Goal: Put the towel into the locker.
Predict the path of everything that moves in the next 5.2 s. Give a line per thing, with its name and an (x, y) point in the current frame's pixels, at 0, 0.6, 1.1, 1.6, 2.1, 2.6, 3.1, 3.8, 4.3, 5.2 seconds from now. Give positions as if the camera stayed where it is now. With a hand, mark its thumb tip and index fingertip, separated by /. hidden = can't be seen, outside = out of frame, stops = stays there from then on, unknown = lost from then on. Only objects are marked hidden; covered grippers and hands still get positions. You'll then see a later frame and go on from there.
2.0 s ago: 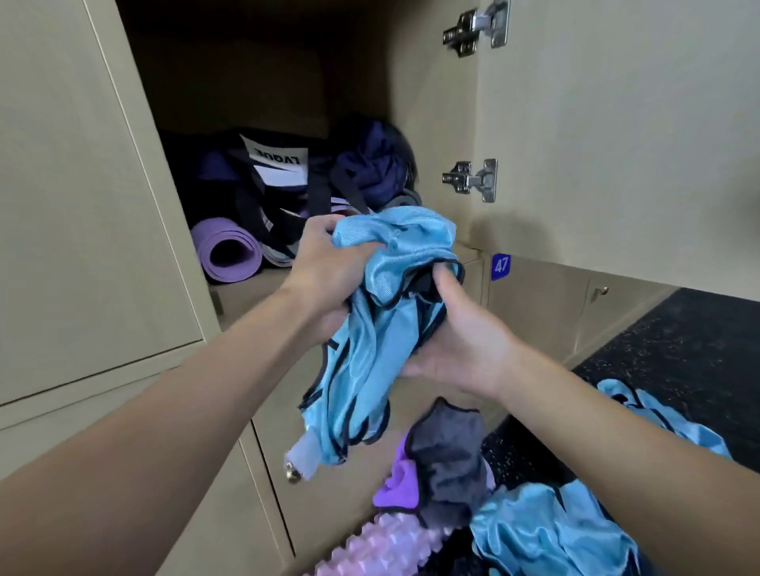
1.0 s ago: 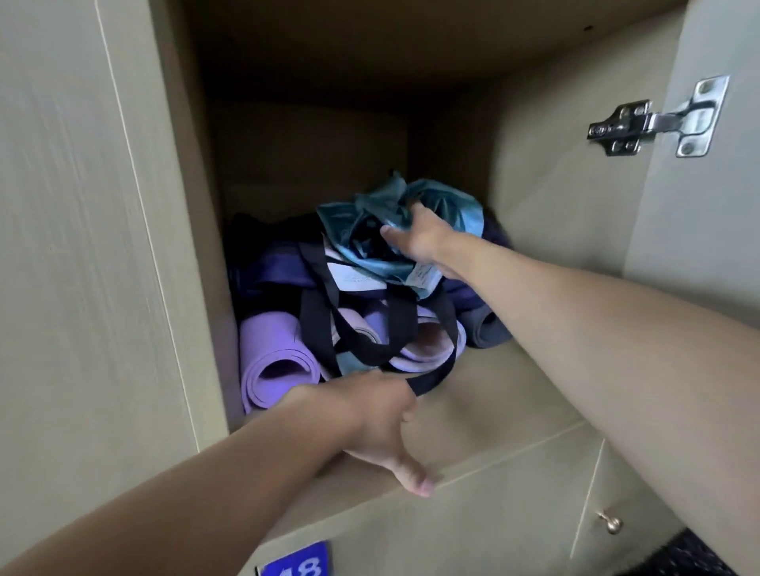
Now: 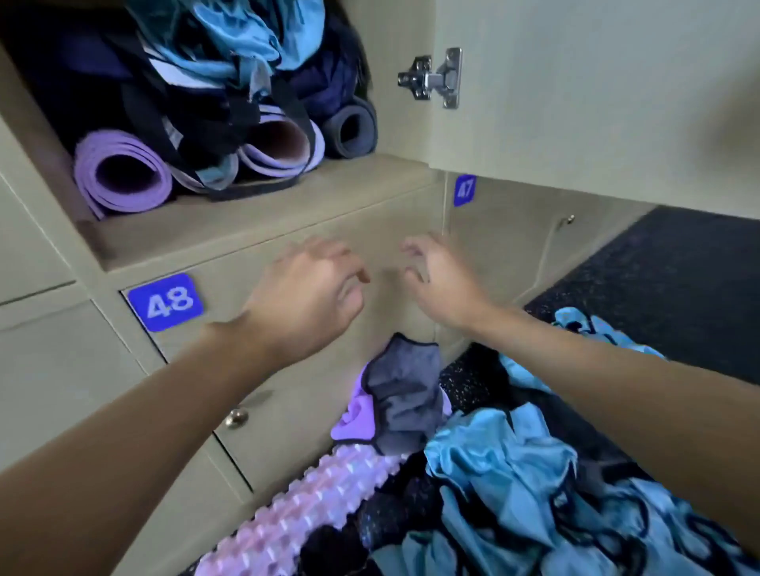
light blue bib with black trim: (499, 463) (506, 488) (506, 444) (394, 422) (361, 350) (292, 361) (245, 381) (259, 146) (254, 13) outside
left hand: (357, 288)/(363, 287) (445, 441)/(448, 444) (478, 380)/(434, 343) (370, 244)/(361, 233) (317, 245)/(362, 313) (295, 230)/(291, 230) (305, 245)/(275, 200) (290, 92)/(321, 106) (223, 144)/(226, 163) (258, 240)/(245, 204)
right hand: (402, 270)/(396, 255) (522, 450)/(524, 458) (473, 312)/(465, 311) (404, 286)/(399, 282) (379, 222)/(393, 194) (340, 233)/(333, 203) (349, 189)/(277, 237) (288, 98)/(307, 73) outside (203, 52)/(184, 23)

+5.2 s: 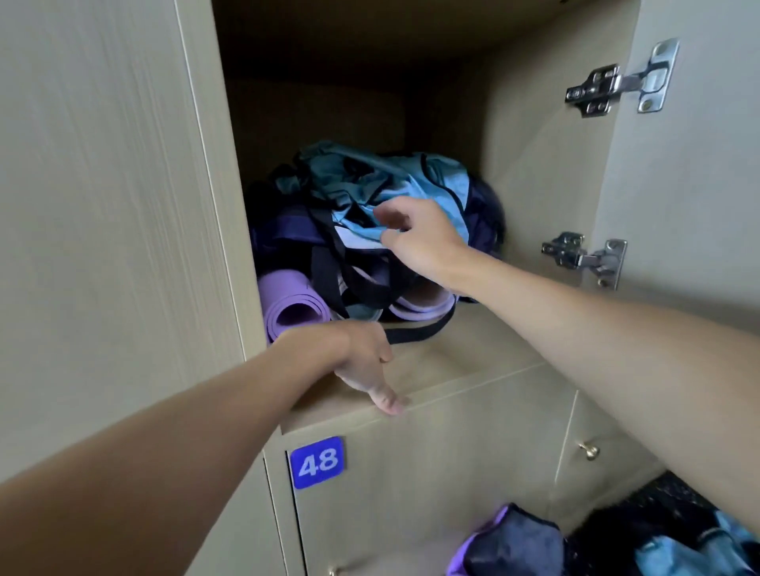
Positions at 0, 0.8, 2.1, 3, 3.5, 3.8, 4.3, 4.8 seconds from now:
light blue bib with black trim: (392, 190) hidden (406, 206) stops
light blue bib with black trim: hidden outside outside outside (526, 523) (549, 524) (514, 519) (518, 372)
left hand: (405, 409)/(386, 355) outside outside/(583, 555) (527, 520)/(517, 496) (553, 518)/(511, 437) (581, 520)/(563, 449) (515, 441)/(512, 423) (542, 324)/(506, 317)
right hand: (385, 234)/(373, 210) outside outside/(729, 547) outside/(554, 507) (632, 509)/(543, 476) (564, 502)/(576, 469) (510, 559)/(603, 424) (549, 354)/(491, 318)

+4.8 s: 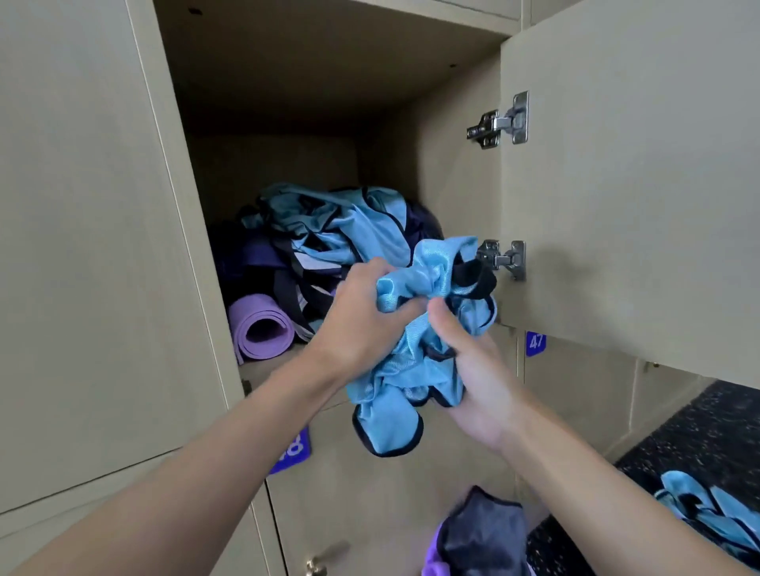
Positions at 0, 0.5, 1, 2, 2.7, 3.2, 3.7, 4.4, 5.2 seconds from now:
light blue bib with black trim: (422, 333) (395, 228) (297, 211) stops
light blue bib with black trim: (712, 511) (712, 511) (712, 511) (712, 511) (712, 511) (712, 511) (719, 557) (586, 467) (407, 428)
left hand: (434, 295)/(411, 294) (372, 337)/(367, 317) (385, 357)/(348, 351) (492, 562)/(495, 574) outside outside outside (590, 498)/(550, 446) (407, 308)/(419, 316)
right hand: (424, 307)/(400, 296) (392, 215)/(410, 204) (301, 171)/(326, 139) (544, 558)/(527, 537) outside outside/(502, 545) outside/(715, 575) (616, 398)/(611, 395) (444, 344)/(435, 307)

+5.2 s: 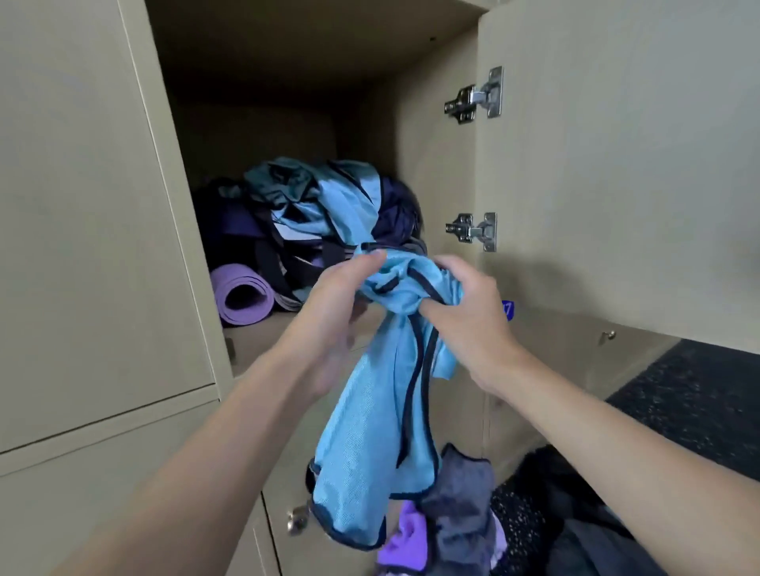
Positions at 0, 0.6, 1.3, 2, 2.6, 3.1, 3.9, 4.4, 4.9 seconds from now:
light blue bib with black trim: (386, 374) (401, 276) (394, 254) (288, 178) (297, 197) (271, 194) stops
light blue bib with black trim: (644, 488) (644, 488) (644, 488) (644, 488) (644, 488) (644, 488) (663, 479) (696, 477) (567, 451)
left hand: (387, 263)/(398, 274) (397, 226)/(398, 232) (391, 242)/(412, 228) (350, 341)/(362, 300) (355, 343)/(355, 308) (453, 378)/(463, 376) outside/(652, 553) (661, 498)/(629, 460) (589, 403)/(554, 339)
right hand: (421, 301)/(413, 264) (402, 255)/(411, 200) (386, 214)/(411, 197) (284, 162)/(312, 132) (317, 208)/(332, 173) (480, 355)/(469, 340) (674, 497)/(694, 459) (679, 435)/(677, 441) (562, 349)/(553, 344)

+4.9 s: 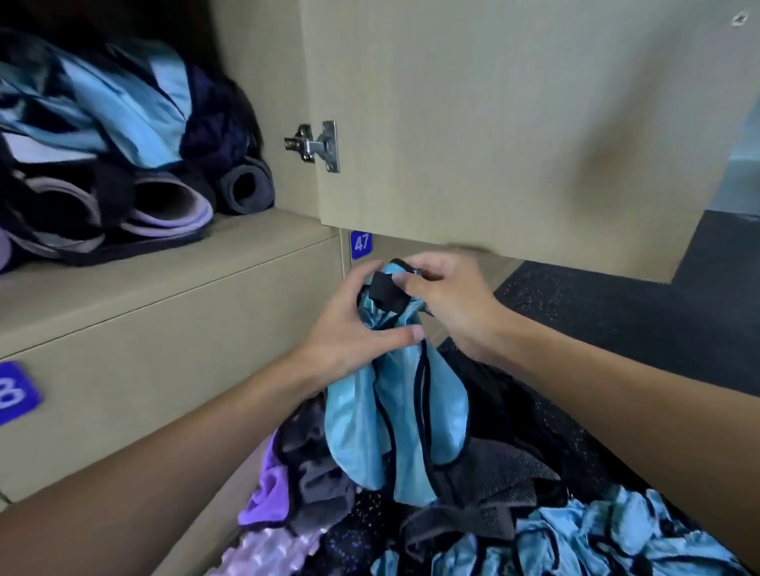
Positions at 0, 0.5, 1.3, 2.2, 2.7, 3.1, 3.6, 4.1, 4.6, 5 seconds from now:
light blue bib with black trim: (394, 386) (206, 361) (163, 282) (58, 149) (166, 73) outside (74, 44) stops
left hand: (420, 333)/(392, 268) (213, 234)/(185, 199) (124, 146)/(130, 151) (65, 25)/outside (114, 53)/(76, 28) (122, 114)/(86, 117) (130, 123)/(86, 115) (175, 170)/(146, 141) (413, 402)/(404, 386) outside/(447, 566)
right hand: (396, 279)/(386, 274) (263, 271)/(242, 303) (148, 194)/(193, 166) outside/(142, 35) outside outside outside (229, 187)/(217, 187) (429, 411)/(422, 420) outside

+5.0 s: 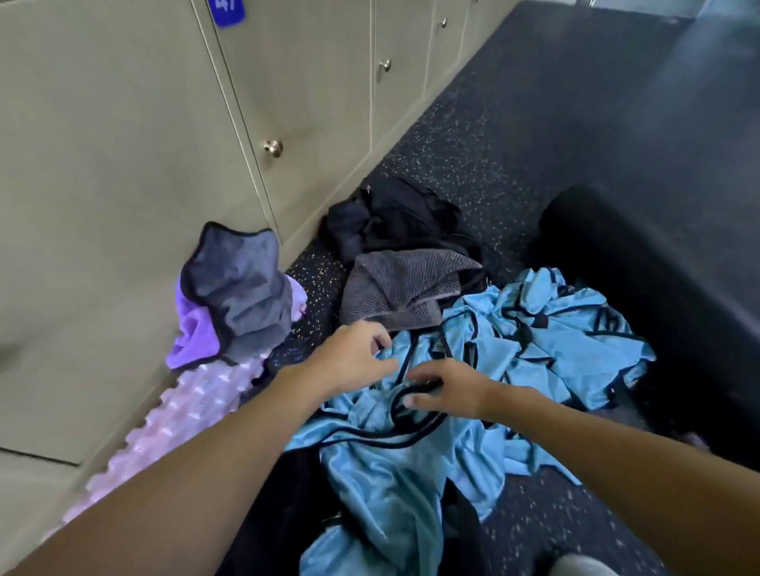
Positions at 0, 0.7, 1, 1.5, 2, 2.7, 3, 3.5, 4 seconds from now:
light blue bib with black trim: (386, 451) (372, 369) (307, 225) (150, 170) (121, 187) outside hidden hidden hidden
left hand: (399, 365)/(388, 353) (386, 307)/(371, 303) (305, 211)/(309, 210) (148, 36)/(180, 17) outside/(157, 46) outside unknown
right hand: (399, 400)/(402, 374) (395, 264)/(399, 264) (373, 125)/(378, 122) (210, 95)/(225, 26) (151, 89)/(98, 28) outside unknown

